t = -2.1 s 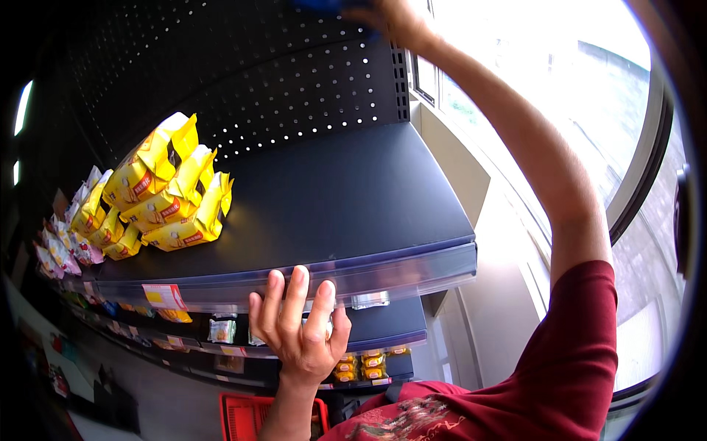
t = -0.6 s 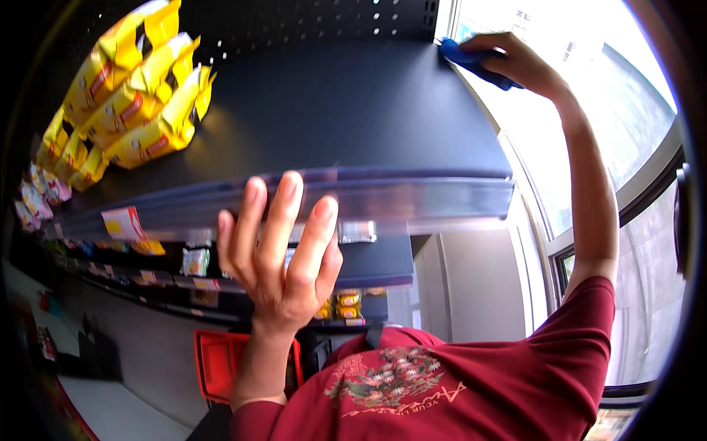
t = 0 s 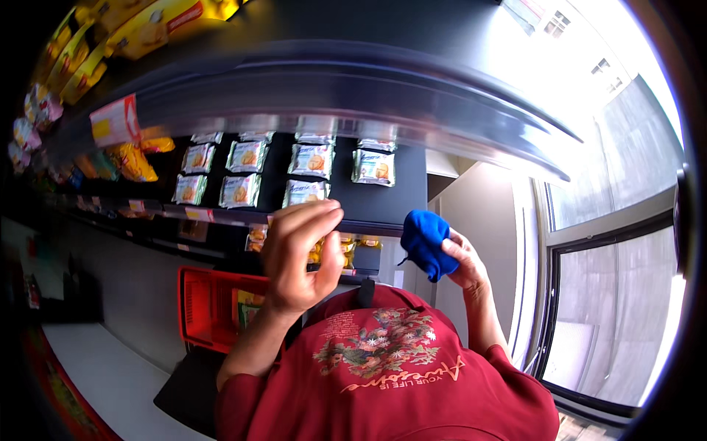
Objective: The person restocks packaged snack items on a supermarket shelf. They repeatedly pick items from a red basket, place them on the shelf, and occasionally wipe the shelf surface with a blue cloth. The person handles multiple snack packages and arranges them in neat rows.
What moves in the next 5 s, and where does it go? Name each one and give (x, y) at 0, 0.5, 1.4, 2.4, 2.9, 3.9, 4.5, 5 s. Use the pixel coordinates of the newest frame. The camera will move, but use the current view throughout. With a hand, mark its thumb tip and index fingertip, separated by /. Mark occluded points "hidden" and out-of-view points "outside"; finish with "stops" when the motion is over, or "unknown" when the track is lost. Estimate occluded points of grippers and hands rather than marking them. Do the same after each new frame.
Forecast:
blue cloth: (428, 244) (327, 277) (287, 293) (279, 284) stops
green seaweed packet: (250, 316) (250, 316) (250, 316) (250, 316) (258, 310) (263, 302) (209, 308) (166, 289)
left hand: (331, 231)/(333, 212) (312, 271)/(310, 264) (276, 303)/(267, 300) (282, 312)/(276, 313) (279, 317)/(280, 320) (277, 311)/(277, 314) (209, 325)/(208, 320) (176, 320)/(168, 304)
right hand: (446, 243)/(426, 224) (333, 277)/(329, 243) (293, 286)/(290, 271) (333, 275)/(335, 272) (350, 278)/(350, 276) (353, 287)/(353, 286) (279, 295)/(274, 282) (246, 315)/(226, 279)

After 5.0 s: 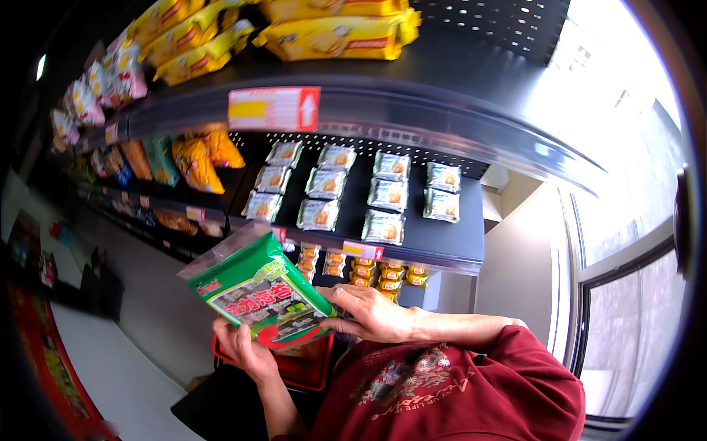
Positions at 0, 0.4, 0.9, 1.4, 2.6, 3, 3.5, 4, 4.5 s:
green seaweed packet: (260, 291) (404, 156) (571, 74) (546, 83) (535, 113) stops
orange and yellow snack packet: (292, 330) (292, 330) (292, 330) (292, 330) (292, 330) (292, 330) (300, 333) (282, 330) (261, 312)
left hand: (242, 329)/(234, 313) (292, 312)/(221, 241) (516, 52)/(499, 14) (521, 107)/(495, 68) (323, 305)/(321, 306) (311, 346)/(309, 350) (317, 338)/(317, 344) (300, 339)/(294, 338) (278, 336)/(277, 326)
right hand: (327, 328)/(314, 291) (441, 296)/(533, 198) (592, 125)/(595, 76) (564, 107)/(550, 94) (406, 285)/(395, 270) (382, 301)/(368, 290) (387, 308)/(376, 298) (382, 311)/(373, 303) (348, 323)/(333, 301)

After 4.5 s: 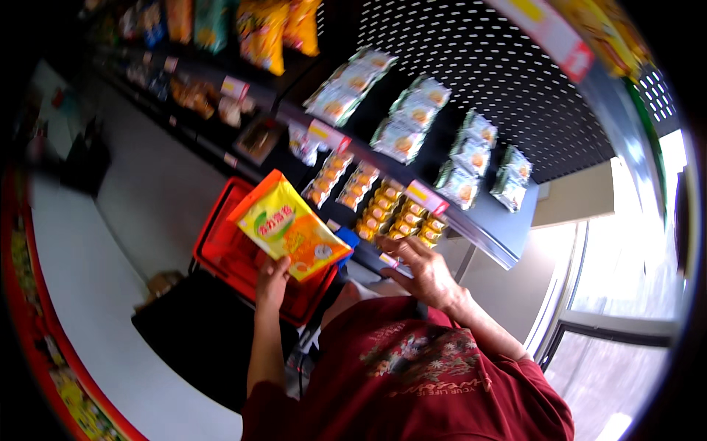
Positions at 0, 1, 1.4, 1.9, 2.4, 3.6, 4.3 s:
orange and yellow snack packet: (289, 228) (676, 204) (664, 152) (655, 154) (657, 155) hidden hidden
right hand: (389, 271)/(384, 242) (645, 295)/(673, 275) unknown

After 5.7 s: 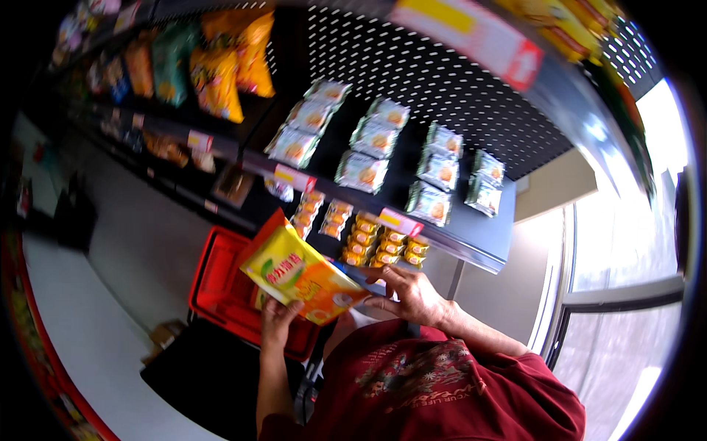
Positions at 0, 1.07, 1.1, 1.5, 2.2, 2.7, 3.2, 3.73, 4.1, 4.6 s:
orange and yellow snack packet: (300, 273) (673, 198) hidden (643, 123) (632, 126) stops
orange and yellow snack packet: hidden (280, 300) (280, 300) (280, 300) (280, 300) (280, 300) (280, 300) (280, 300) (283, 288) (269, 286)
right hand: (370, 305)/(367, 272) (669, 268)/(673, 237) unknown

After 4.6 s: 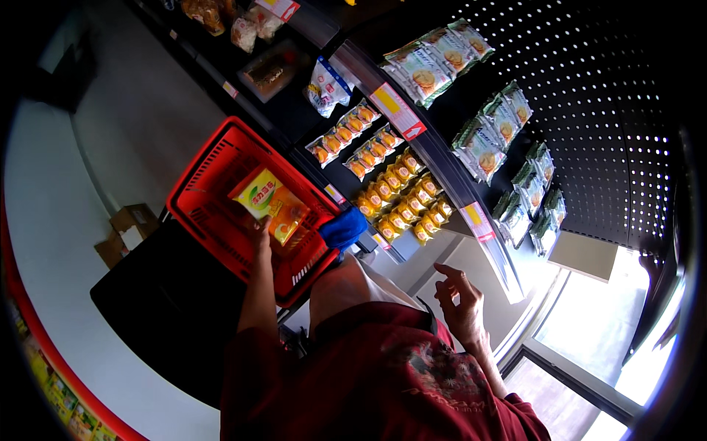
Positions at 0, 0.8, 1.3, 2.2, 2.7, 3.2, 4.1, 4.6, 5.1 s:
orange and yellow snack packet: (271, 206) (477, 281) (642, 321) hidden hidden hidden hidden hidden hidden
orange and yellow snack packet: hidden hidden (275, 226) (275, 226) (275, 226) (275, 226) (275, 226) (277, 222) (286, 207)
left hand: (269, 215)/(264, 213) (385, 269)/(382, 226) (531, 349)/(566, 309) unknown
right hand: (439, 287)/(438, 269) (466, 321)/(487, 293) (568, 368)/(601, 357) unknown

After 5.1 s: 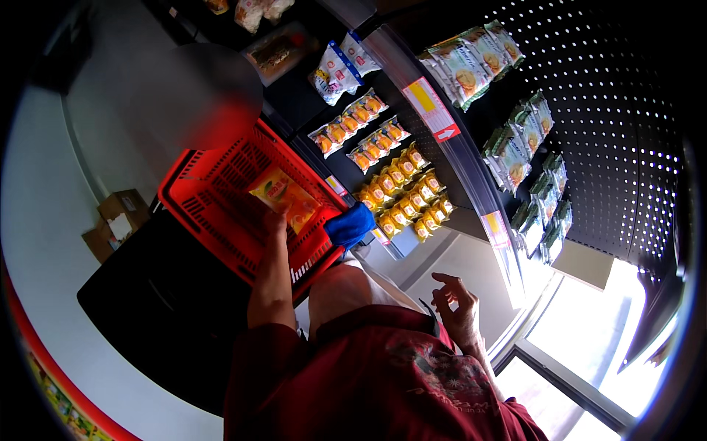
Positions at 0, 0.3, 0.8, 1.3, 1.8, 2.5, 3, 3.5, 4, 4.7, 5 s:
orange and yellow snack packet: (285, 198) (265, 201) (426, 254) (602, 323) hidden hidden hidden hidden hidden hidden hidden
left hand: (286, 201)/(278, 199) (260, 210)/(255, 203) (365, 262)/(361, 216) (520, 348)/(542, 270) unknown
right hand: (436, 294)/(436, 278) (438, 293)/(437, 277) (444, 306)/(460, 272) (544, 353)/(569, 336) unknown

